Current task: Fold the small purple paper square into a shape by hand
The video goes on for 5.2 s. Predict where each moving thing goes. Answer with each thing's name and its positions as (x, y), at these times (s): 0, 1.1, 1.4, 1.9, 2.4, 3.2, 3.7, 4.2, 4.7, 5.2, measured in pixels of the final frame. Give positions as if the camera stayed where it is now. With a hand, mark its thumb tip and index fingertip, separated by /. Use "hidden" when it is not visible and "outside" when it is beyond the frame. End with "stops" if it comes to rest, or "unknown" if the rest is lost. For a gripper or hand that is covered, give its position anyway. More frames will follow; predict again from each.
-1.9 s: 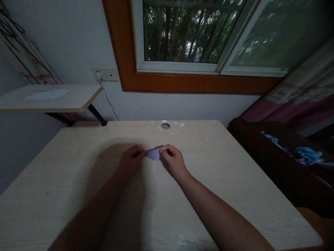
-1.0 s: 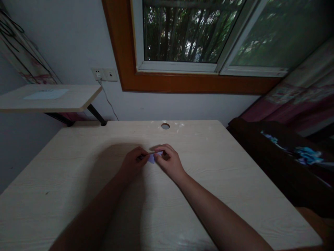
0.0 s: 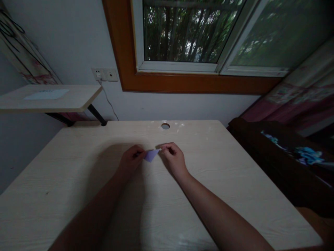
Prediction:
small purple folded paper: (151, 155) (152, 158) (157, 151) (153, 157) (152, 159) (152, 157) (151, 159) (150, 157) (148, 151) (150, 157)
left hand: (145, 153)/(144, 156) (147, 155)/(146, 158) (140, 150)/(139, 153) (149, 155)/(148, 156) (150, 157)/(150, 159) (148, 155)/(147, 157) (151, 157)/(150, 158) (145, 153)/(144, 154) (140, 148)/(140, 150) (147, 154)/(147, 155)
right hand: (163, 149)/(161, 149) (157, 153)/(156, 155) (164, 148)/(162, 150) (158, 152)/(156, 154) (154, 157)/(152, 158) (161, 151)/(159, 151) (155, 158)/(153, 159) (158, 156)/(156, 156) (160, 150)/(159, 148) (155, 155)/(154, 155)

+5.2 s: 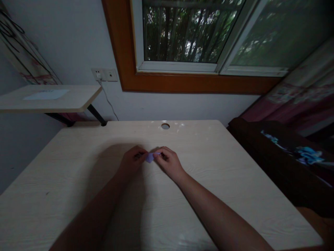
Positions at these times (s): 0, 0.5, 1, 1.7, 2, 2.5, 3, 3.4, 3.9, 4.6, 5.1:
small purple folded paper: (150, 158) (153, 155) (154, 152) (152, 159) (152, 159) (150, 155) (152, 155) (153, 152) (153, 152) (151, 158) (151, 159)
left hand: (147, 155)/(146, 155) (145, 154)/(144, 156) (140, 149)/(140, 149) (149, 157)/(149, 158) (150, 158)/(150, 160) (146, 155)/(145, 157) (146, 154)/(145, 156) (141, 151)/(141, 153) (140, 149)/(141, 149) (149, 157)/(149, 158) (150, 157)/(149, 159)
right hand: (155, 155)/(154, 156) (160, 151)/(158, 153) (162, 149)/(160, 151) (154, 156)/(152, 156) (153, 158)/(152, 159) (163, 150)/(161, 150) (160, 151)/(158, 153) (163, 149)/(161, 151) (162, 149)/(161, 151) (154, 157)/(153, 156) (154, 158)/(152, 158)

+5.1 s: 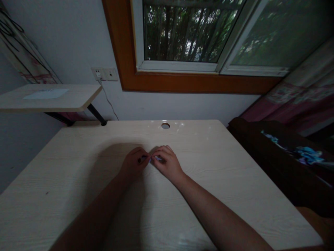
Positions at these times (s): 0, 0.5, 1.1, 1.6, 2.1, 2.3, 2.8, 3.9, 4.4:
small purple folded paper: (150, 159) (148, 155) (149, 156) (150, 158) (154, 155) (155, 153) (153, 153) (150, 157) (149, 153)
left hand: (149, 157)/(149, 159) (144, 154)/(143, 156) (146, 154)/(145, 156) (148, 156)/(147, 158) (145, 154)/(143, 156) (143, 153)/(141, 155) (142, 151)/(143, 150) (148, 156)/(147, 158) (144, 152)/(143, 154)
right hand: (153, 158)/(152, 158) (160, 152)/(158, 153) (156, 154)/(154, 155) (156, 154)/(154, 156) (163, 149)/(160, 152) (166, 147)/(163, 150) (163, 148)/(161, 152) (156, 155)/(155, 156) (160, 149)/(158, 150)

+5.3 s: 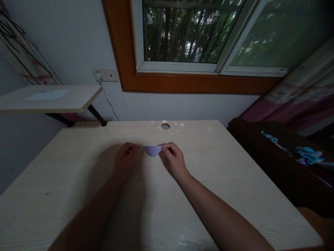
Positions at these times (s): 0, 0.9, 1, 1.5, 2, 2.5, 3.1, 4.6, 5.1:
small purple folded paper: (152, 150) (153, 154) (153, 154) (153, 154) (153, 155) (150, 157) (150, 155) (152, 157) (150, 150)
left hand: (138, 148)/(138, 150) (151, 159)/(152, 149) (151, 159)/(152, 149) (151, 161)/(152, 149) (149, 159)/(151, 152) (147, 154)/(147, 155) (145, 152)/(144, 148) (144, 160)/(152, 154) (148, 155)/(148, 154)

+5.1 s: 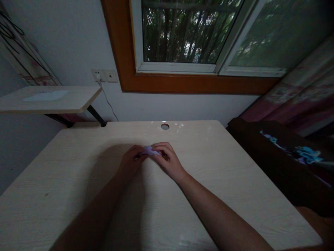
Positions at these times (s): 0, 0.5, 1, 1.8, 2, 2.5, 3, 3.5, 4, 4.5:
small purple folded paper: (150, 151) (152, 151) (151, 153) (151, 157) (151, 157) (151, 159) (150, 156) (153, 158) (153, 157) (151, 160)
right hand: (155, 155)/(154, 151) (159, 151)/(159, 156) (158, 152)/(159, 149) (153, 157)/(150, 155) (153, 157)/(151, 156) (155, 157)/(153, 156) (165, 151)/(163, 150) (160, 155)/(159, 157) (160, 153)/(159, 155) (154, 159)/(152, 159)

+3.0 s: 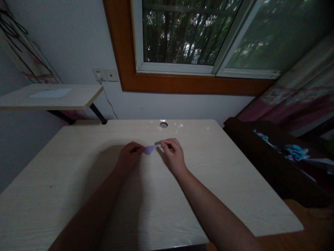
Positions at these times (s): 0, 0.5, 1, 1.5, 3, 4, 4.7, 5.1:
right hand: (163, 145)/(161, 144) (159, 148)/(157, 150) (159, 147)/(157, 149) (153, 152)/(151, 152) (157, 147)/(154, 149) (153, 151)/(150, 150) (162, 144)/(160, 144) (156, 148)/(155, 148)

